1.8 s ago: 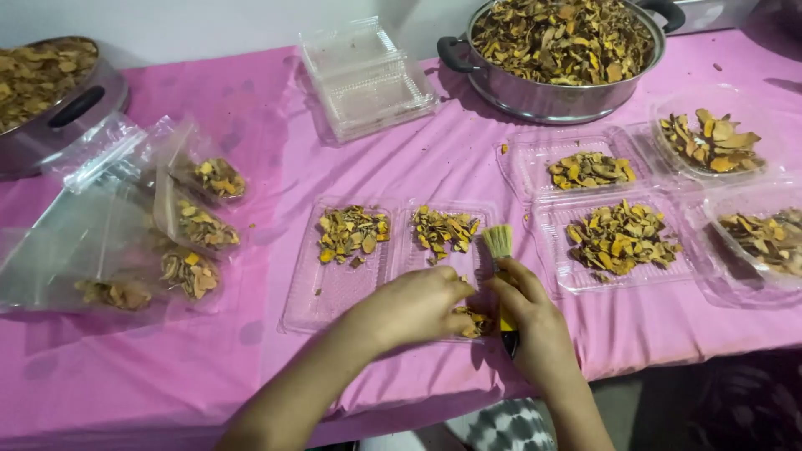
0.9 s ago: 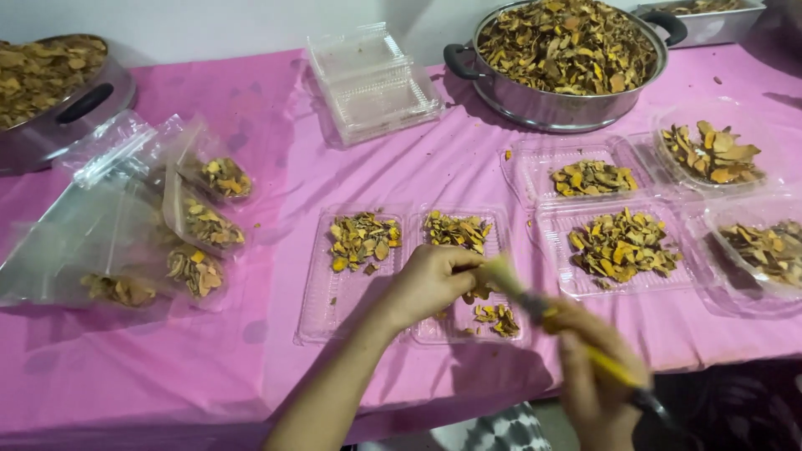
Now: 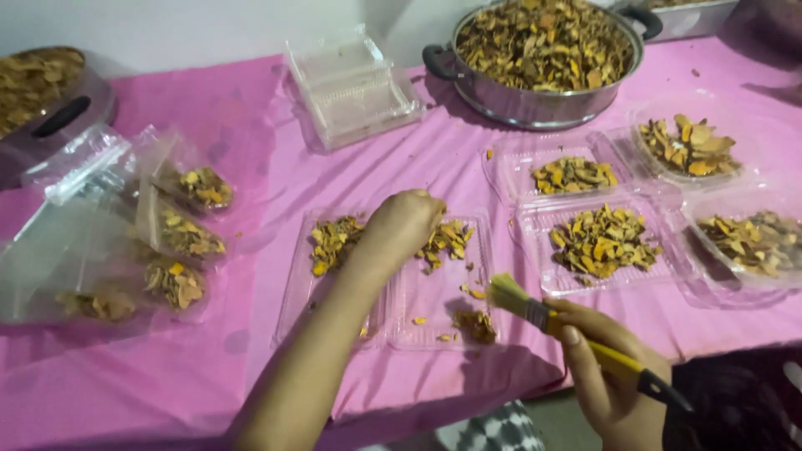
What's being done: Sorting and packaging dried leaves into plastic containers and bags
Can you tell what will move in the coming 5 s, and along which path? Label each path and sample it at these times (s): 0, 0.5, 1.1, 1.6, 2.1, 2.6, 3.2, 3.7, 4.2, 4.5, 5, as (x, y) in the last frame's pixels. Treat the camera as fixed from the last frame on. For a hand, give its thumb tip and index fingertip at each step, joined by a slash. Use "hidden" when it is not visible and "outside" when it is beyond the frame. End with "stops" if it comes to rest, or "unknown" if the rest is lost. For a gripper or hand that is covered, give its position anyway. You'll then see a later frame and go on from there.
yellow-handled paintbrush: (583, 342) (533, 280) (498, 268) (495, 273) (507, 283) (529, 341) (500, 295) (509, 333) (502, 309) (494, 307) (465, 286)
open clear clamshell container: (387, 278) (387, 278) (387, 278) (387, 278) (387, 278) (387, 278) (379, 271) (377, 279) (389, 257) stops
left hand: (423, 222)/(427, 232) (474, 301)/(471, 279) (467, 306)/(464, 305) (448, 320)/(449, 311) (436, 313)/(438, 322) (448, 279)/(455, 253) (430, 246)/(452, 218) (404, 252)/(413, 218) (396, 232)/(402, 196) stops
right hand: (568, 330)/(558, 314) (520, 281)/(512, 262) (489, 269)/(485, 252) (484, 274)/(479, 256) (498, 284)/(489, 263) (516, 337)/(499, 320) (492, 308)/(476, 274) (494, 341)/(488, 317) (485, 313)/(473, 292) (479, 310)/(466, 298) (455, 292)/(440, 283)

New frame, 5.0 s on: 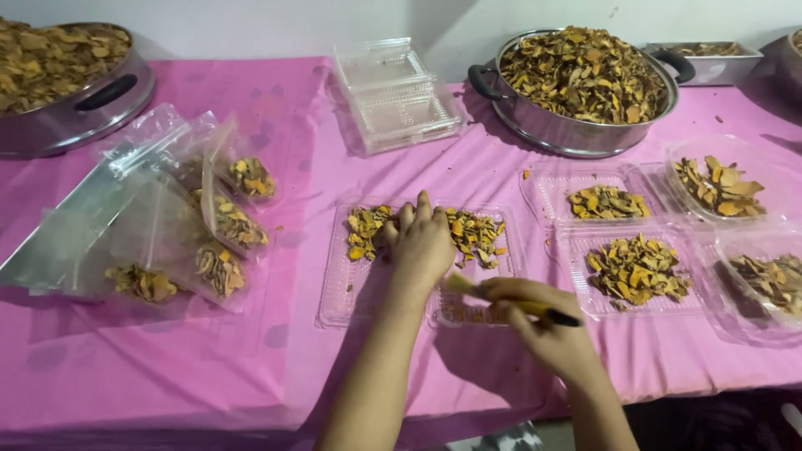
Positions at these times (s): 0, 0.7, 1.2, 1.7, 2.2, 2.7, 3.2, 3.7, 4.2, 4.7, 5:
yellow-handled paintbrush: (511, 301) (573, 307) (544, 292) (545, 291) (548, 291) (545, 285) (585, 328) (591, 320) (586, 315) stops
open clear clamshell container: (424, 266) (422, 273) (407, 281) (410, 278) (420, 263) stops
left hand: (434, 243)/(440, 209) (493, 332)/(479, 311) (493, 342)/(488, 328) (489, 337)/(492, 321) (504, 328)/(491, 320) (500, 315)/(493, 316) (485, 262)/(495, 251) (486, 263)/(490, 245) (447, 221)/(438, 235) (439, 208)/(448, 200) (439, 248)/(436, 246)
right hand: (500, 306)/(485, 295) (551, 307)/(542, 291) (519, 288)/(512, 272) (519, 289)/(513, 273) (520, 291)/(514, 273) (519, 282)/(513, 267) (553, 327)/(539, 308) (540, 325)/(526, 306) (579, 316)/(568, 305) (580, 315)/(569, 304) (582, 313)/(570, 296)

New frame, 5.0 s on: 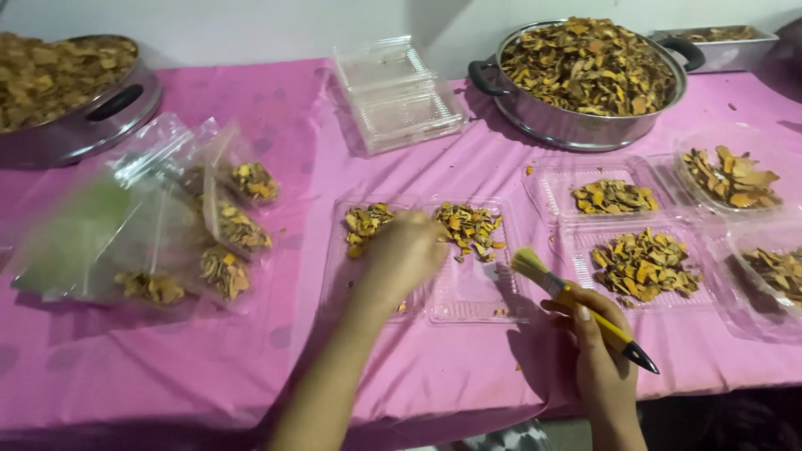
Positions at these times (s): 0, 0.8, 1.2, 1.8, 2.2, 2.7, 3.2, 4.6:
yellow-handled paintbrush: (581, 309) (564, 290) (555, 189) (589, 195) (577, 212) (584, 218) stops
small clear zip bag: hidden hidden hidden hidden hidden hidden (83, 247) (435, 222)
left hand: (437, 246)/(434, 244) (382, 210)/(380, 197) (341, 224)/(329, 215) (345, 236)/(334, 225) (342, 234)/(333, 233) (312, 200)/(301, 169) (58, 258)/(50, 230) (462, 237)/(411, 175)
right hand: (581, 309)/(570, 291) (565, 282)/(558, 269) (556, 196)/(548, 177) (557, 205)/(582, 201) (538, 251)/(567, 191) (556, 218)/(573, 191) (527, 223)/(544, 192) (453, 198)/(455, 192)

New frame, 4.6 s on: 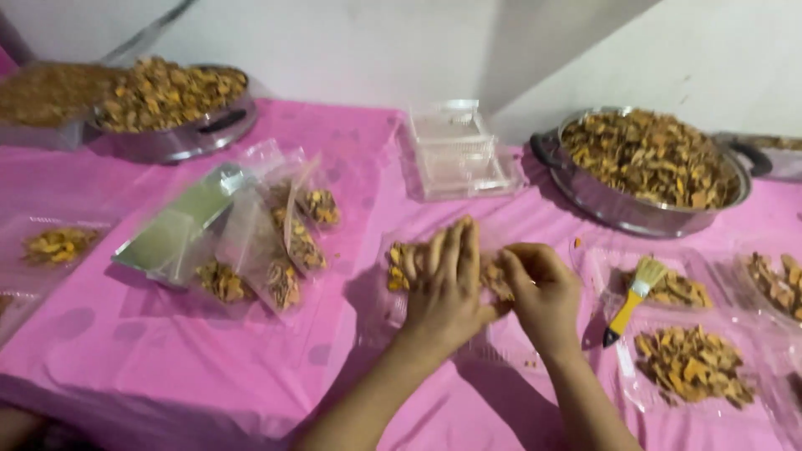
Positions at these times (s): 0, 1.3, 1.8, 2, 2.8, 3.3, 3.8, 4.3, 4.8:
small clear zip bag: (486, 273) (468, 269) (478, 273) (496, 273) (496, 270) (486, 256) (495, 284) (498, 274) (508, 272)
bunch of dried yellow-brown leaf pieces: (497, 281) (493, 268) (509, 283) (519, 290) (515, 292) (505, 282) (518, 295) (513, 288) (511, 285)
left hand: (511, 293)/(475, 226) (472, 303)/(452, 245) (483, 298)/(468, 244) (506, 296)/(490, 243) (515, 305)/(493, 243) (505, 287)/(480, 231) (499, 320)/(485, 259) (511, 300)/(490, 248) (520, 305)/(502, 245)
right hand: (506, 255)/(509, 249) (490, 290)/(491, 251) (515, 270)/(508, 251) (521, 275)/(510, 255) (528, 269)/(514, 251) (500, 315)/(506, 264) (518, 291)/(509, 269) (526, 273)/(515, 252) (536, 272)/(527, 254)

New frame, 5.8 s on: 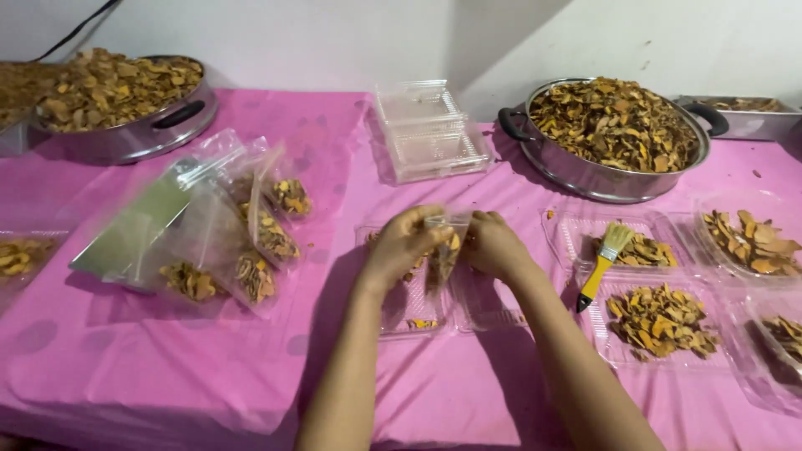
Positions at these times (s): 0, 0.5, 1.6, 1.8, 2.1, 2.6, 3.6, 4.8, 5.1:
small clear zip bag: (442, 252) (448, 260) (471, 249) (472, 247) (479, 255) (486, 265) (452, 241) (451, 247) (450, 248)
bunch of dried yellow-brown leaf pieces: (442, 259) (448, 267) (471, 254) (472, 250) (481, 258) (488, 268) (451, 241) (450, 250) (450, 251)
left hand: (450, 237)/(442, 212) (456, 238)/(448, 224) (487, 275)/(466, 218) (491, 274)/(468, 216) (496, 289)/(486, 227) (481, 291)/(495, 217) (473, 260)/(445, 207) (470, 262)/(449, 226) (470, 261)/(449, 225)
right hand: (456, 246)/(452, 233) (503, 272)/(493, 253) (502, 242)/(487, 208) (511, 238)/(481, 205) (525, 248)/(504, 211) (519, 260)/(487, 245) (485, 269)/(473, 232) (519, 303)/(500, 270) (471, 311)/(458, 285)

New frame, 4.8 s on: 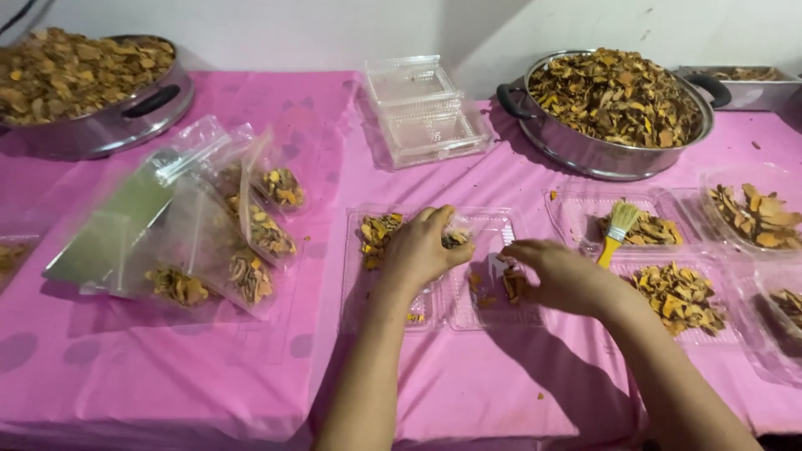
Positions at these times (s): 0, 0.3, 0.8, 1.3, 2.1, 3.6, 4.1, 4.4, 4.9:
small clear zip bag: (455, 236) (454, 237) (454, 235) (453, 237) (483, 249) (578, 237) (636, 242) (693, 247) (484, 311)
bunch of dried yellow-brown leaf pieces: (454, 238) (454, 239) (452, 238) (452, 240) (483, 254) (565, 237) (622, 242) (678, 247) (467, 322)
left hand: (475, 250)/(451, 213) (476, 250)/(451, 212) (476, 250)/(449, 211) (474, 252)/(447, 213) (500, 283)/(487, 214) (502, 275)/(474, 187) (423, 318)/(434, 319) (425, 309)/(430, 313) (435, 235)/(439, 227)
right hand: (527, 291)/(505, 257) (477, 300)/(462, 274) (517, 295)/(495, 264) (526, 310)/(505, 301) (508, 250)/(496, 224) (692, 258)/(583, 257) unknown

